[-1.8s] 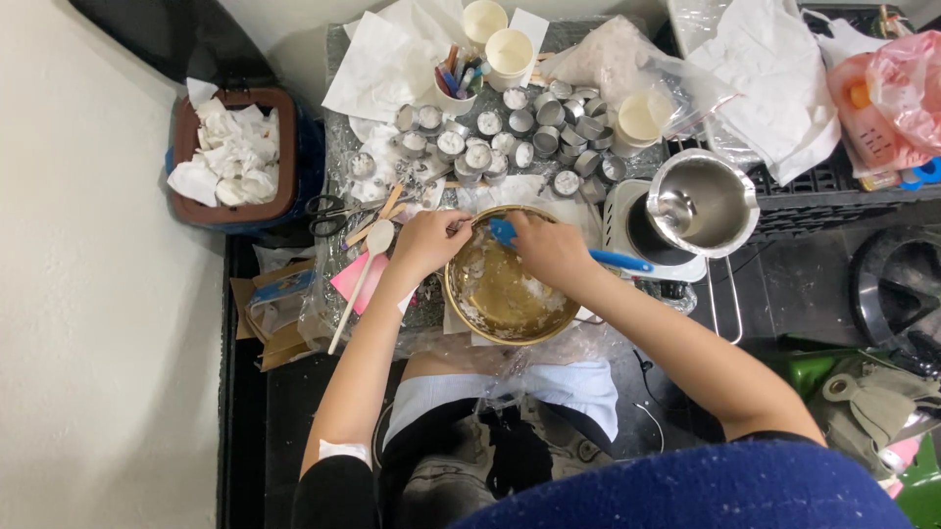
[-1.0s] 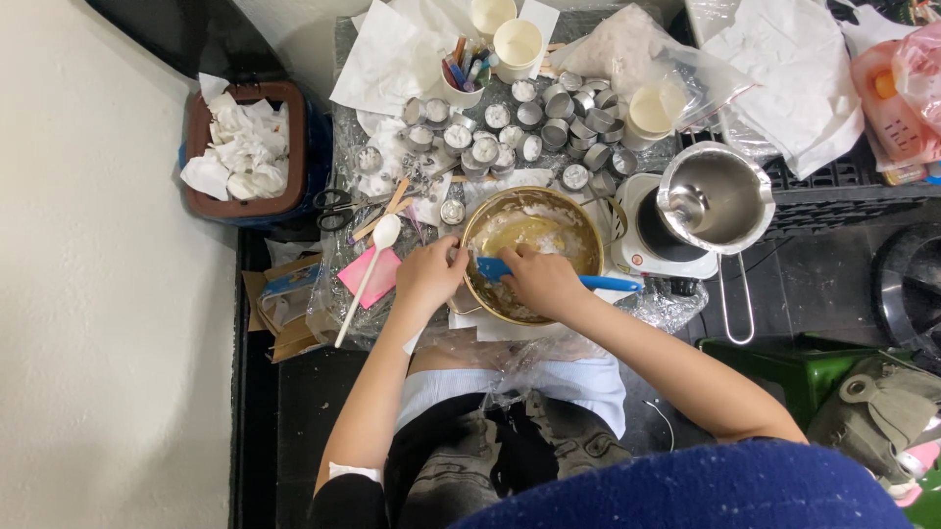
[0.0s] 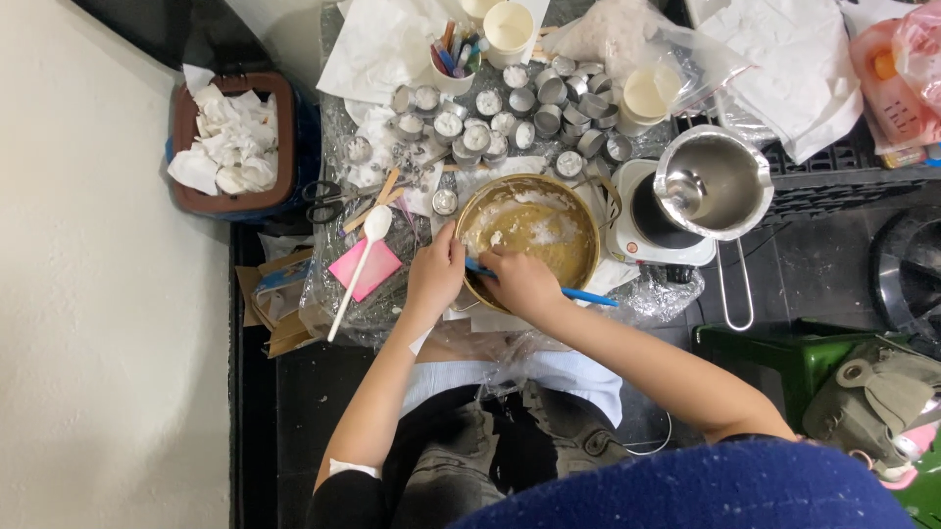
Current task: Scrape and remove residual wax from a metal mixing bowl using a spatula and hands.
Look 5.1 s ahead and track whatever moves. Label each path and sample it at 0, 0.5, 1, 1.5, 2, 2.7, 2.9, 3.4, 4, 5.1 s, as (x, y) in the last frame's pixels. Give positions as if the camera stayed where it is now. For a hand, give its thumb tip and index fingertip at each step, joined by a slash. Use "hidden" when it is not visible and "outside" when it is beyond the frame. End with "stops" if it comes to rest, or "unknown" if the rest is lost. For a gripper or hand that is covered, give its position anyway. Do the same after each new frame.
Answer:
blue silicone spatula: (540, 285) (534, 287) (533, 278) (571, 258) (592, 248) (586, 210) (583, 203) (553, 181) (570, 173) (564, 175)
left hand: (457, 243)/(455, 225) (457, 243)/(457, 226) (458, 244)/(457, 226) (460, 247)/(458, 228) (457, 250)/(454, 229) (458, 248)/(452, 206) stops
right hand: (482, 279)/(488, 270) (477, 275)/(482, 268) (478, 259)/(489, 254) (509, 244)/(516, 223) (522, 221)/(530, 206) (537, 201)/(523, 189) (530, 195)/(523, 190) (516, 192)/(518, 195) (520, 192)/(516, 195) (523, 191)/(524, 191)

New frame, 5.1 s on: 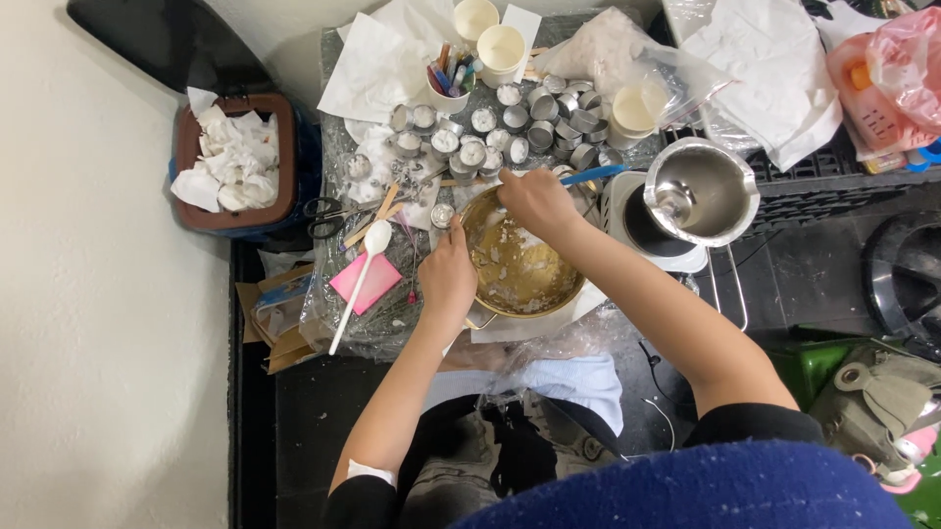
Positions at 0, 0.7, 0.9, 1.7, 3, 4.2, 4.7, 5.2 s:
blue silicone spatula: (559, 182) (566, 215) (573, 217) stops
left hand: (463, 260)/(451, 216) (468, 244)/(458, 200) (506, 222)/(505, 206) (510, 210)/(505, 204) (523, 222)/(512, 212) (527, 221)/(517, 209) (520, 219)/(520, 212) (497, 231)/(502, 216)
right hand: (519, 198)/(520, 199) (543, 194)/(554, 180) (552, 191)/(564, 182) (544, 195)/(555, 187) (551, 186)/(553, 189) stops

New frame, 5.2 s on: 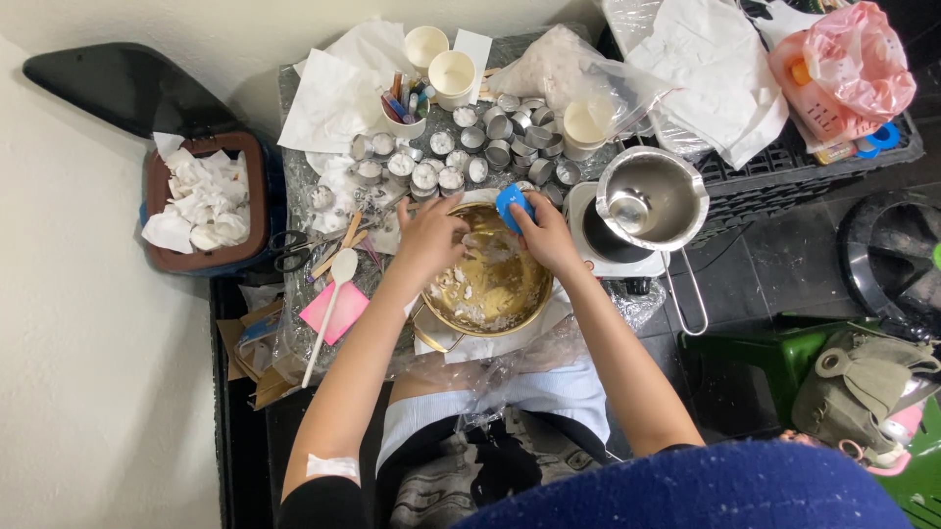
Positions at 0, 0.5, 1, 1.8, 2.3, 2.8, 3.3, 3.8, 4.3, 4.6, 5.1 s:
blue silicone spatula: (540, 235) (536, 238) (537, 237) (546, 243) (538, 239) (537, 236) (535, 235) (541, 240) (531, 264) (517, 265) (503, 263)
left hand: (464, 250)/(468, 235) (478, 233)/(469, 233) (476, 221)/(474, 213) (499, 264)/(496, 246) (451, 253)/(457, 229) (451, 230)/(451, 226) (445, 241)/(461, 227) (421, 284)/(420, 289) (427, 238)/(416, 208) (425, 245)/(423, 233) (426, 247)/(424, 234)
right hand: (512, 207)/(512, 203) (508, 209)/(512, 207) (507, 210)/(510, 210) (519, 198)/(514, 198) (507, 204)/(509, 205) (506, 206)/(507, 203) (503, 206)/(505, 206) (510, 212)/(521, 205) (479, 238)/(490, 226) (469, 243)/(476, 230) (463, 239)/(466, 226)

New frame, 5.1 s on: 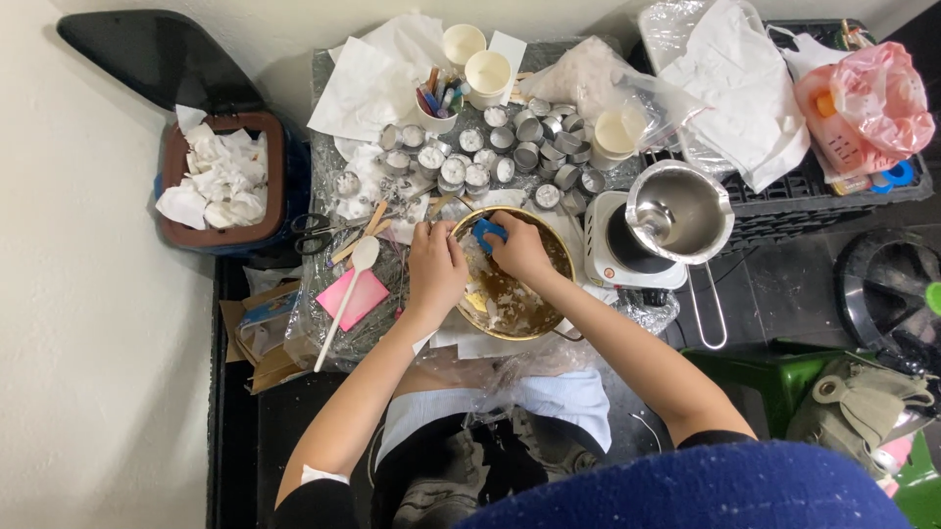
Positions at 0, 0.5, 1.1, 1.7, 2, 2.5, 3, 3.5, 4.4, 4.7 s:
blue silicone spatula: (525, 263) (538, 263) (553, 258) (547, 258) (545, 244) (538, 241) (551, 252) (545, 260) stops
left hand: (453, 239)/(451, 225) (454, 238)/(456, 225) (455, 237)/(454, 227) (461, 229)/(464, 216) (461, 224)/(463, 211) (457, 223)/(460, 211) stops
right hand: (487, 235)/(491, 222) (482, 238)/(482, 228) (492, 231)/(499, 225) (487, 226)/(493, 223) (492, 229)/(486, 220) (479, 227)/(478, 218) (490, 228)/(481, 205) (467, 231)/(472, 221) (464, 233)/(467, 225) (467, 243)/(465, 235)

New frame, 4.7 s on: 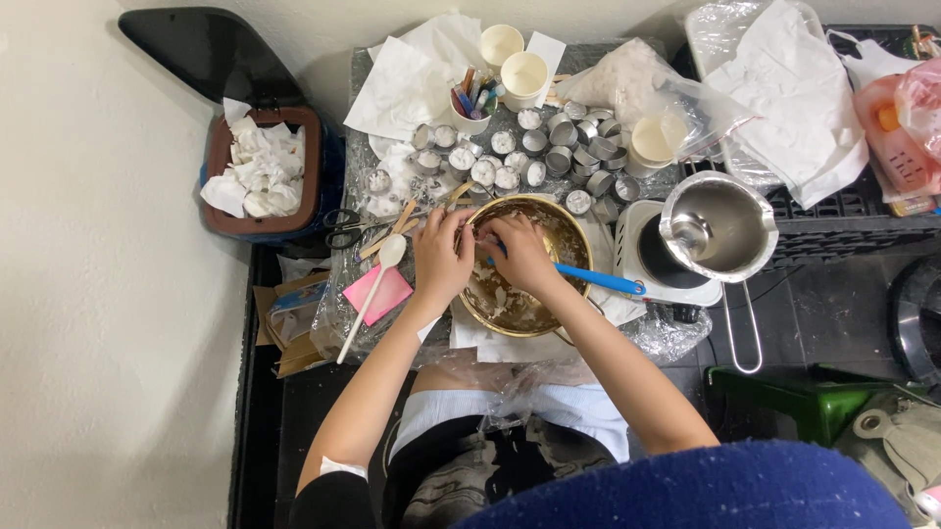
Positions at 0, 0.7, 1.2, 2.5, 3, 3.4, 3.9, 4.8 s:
right hand: (486, 246)/(484, 237) (509, 246)/(499, 227) (505, 252)/(492, 237) (511, 247)/(495, 245) (516, 257)/(499, 237) (509, 251)/(494, 245) (510, 247)/(497, 247) (502, 254)/(499, 248)

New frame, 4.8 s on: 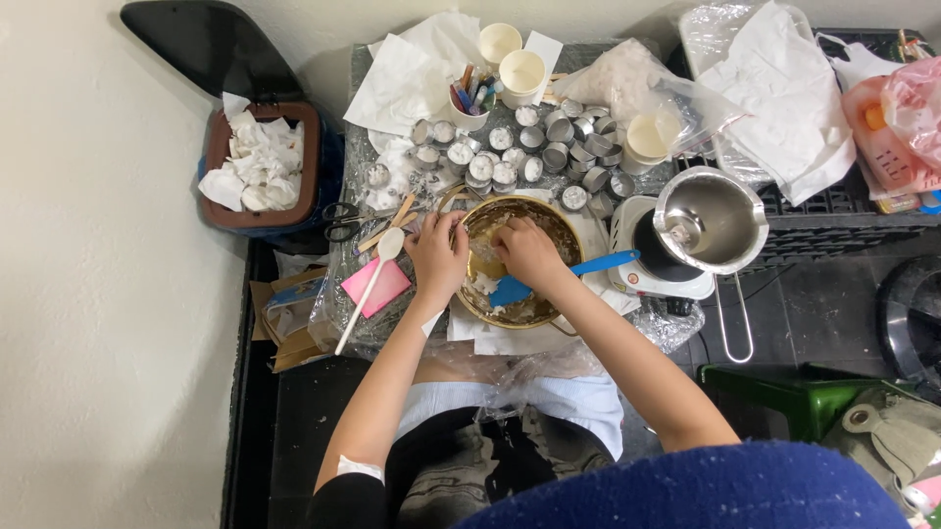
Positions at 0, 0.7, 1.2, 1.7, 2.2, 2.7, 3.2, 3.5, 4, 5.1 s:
blue silicone spatula: (565, 273) (565, 273) (565, 273) (565, 273) (565, 273) (565, 273) (565, 273) (565, 273) (566, 264) (608, 272)
left hand: (461, 226)/(463, 216) (463, 226)/(465, 216) (463, 226)/(464, 215) (470, 221)/(473, 210) (467, 223)/(470, 212) (465, 225)/(466, 215) (463, 235)/(456, 217) (498, 263)/(492, 239) (511, 280)/(511, 269) (486, 284)/(482, 283)
right hand: (499, 250)/(497, 243) (518, 236)/(505, 232) (512, 252)/(489, 247) (503, 245)/(486, 233) (497, 244)/(480, 236) (492, 244)/(502, 234) (537, 228)/(543, 221) (549, 240)/(542, 232) (550, 279)/(549, 258) (606, 278)/(599, 270)

